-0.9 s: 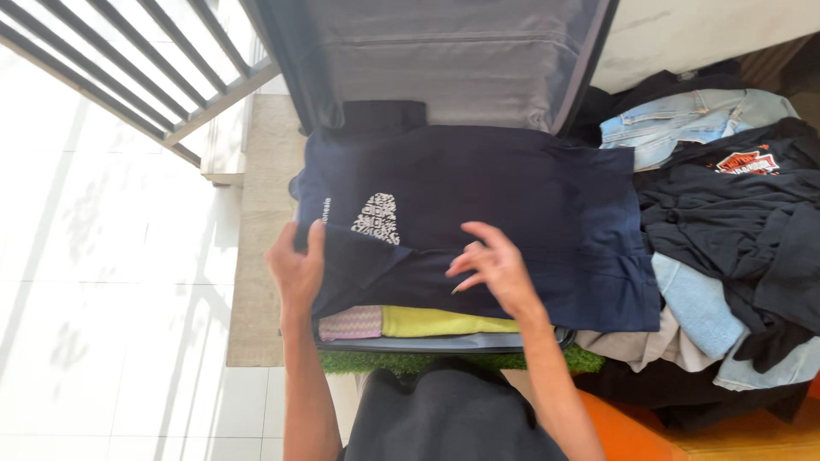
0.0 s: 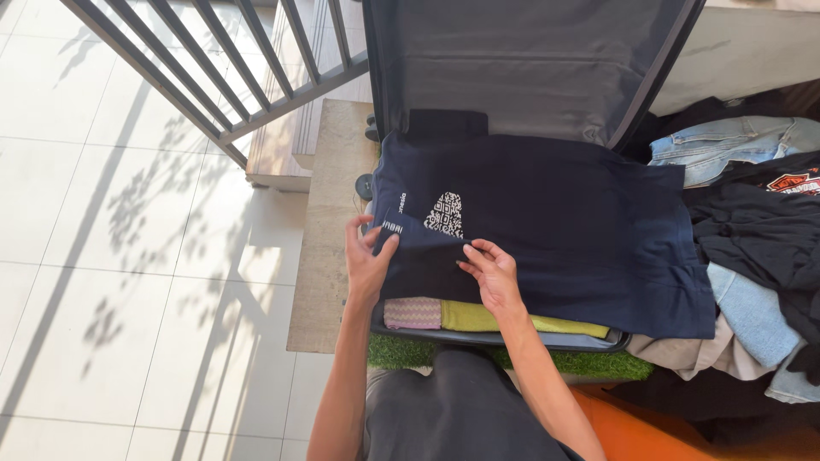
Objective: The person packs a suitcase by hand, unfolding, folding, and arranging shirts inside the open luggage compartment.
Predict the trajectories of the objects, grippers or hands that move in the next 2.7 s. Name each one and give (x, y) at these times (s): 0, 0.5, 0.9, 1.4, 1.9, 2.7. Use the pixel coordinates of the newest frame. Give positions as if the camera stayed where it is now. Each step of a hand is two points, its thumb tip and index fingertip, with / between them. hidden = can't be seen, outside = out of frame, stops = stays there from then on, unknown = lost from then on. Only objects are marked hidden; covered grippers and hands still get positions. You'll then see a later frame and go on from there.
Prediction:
left hand: (396, 238)/(377, 218) (405, 252)/(405, 234) (403, 248)/(408, 217) (400, 257)/(393, 212) (376, 263)/(345, 238) (373, 279)/(360, 252)
right hand: (468, 249)/(471, 243) (470, 259)/(467, 242) (469, 257)/(472, 235) (467, 262)/(475, 241) (450, 256)/(468, 226) (384, 252)/(395, 211)

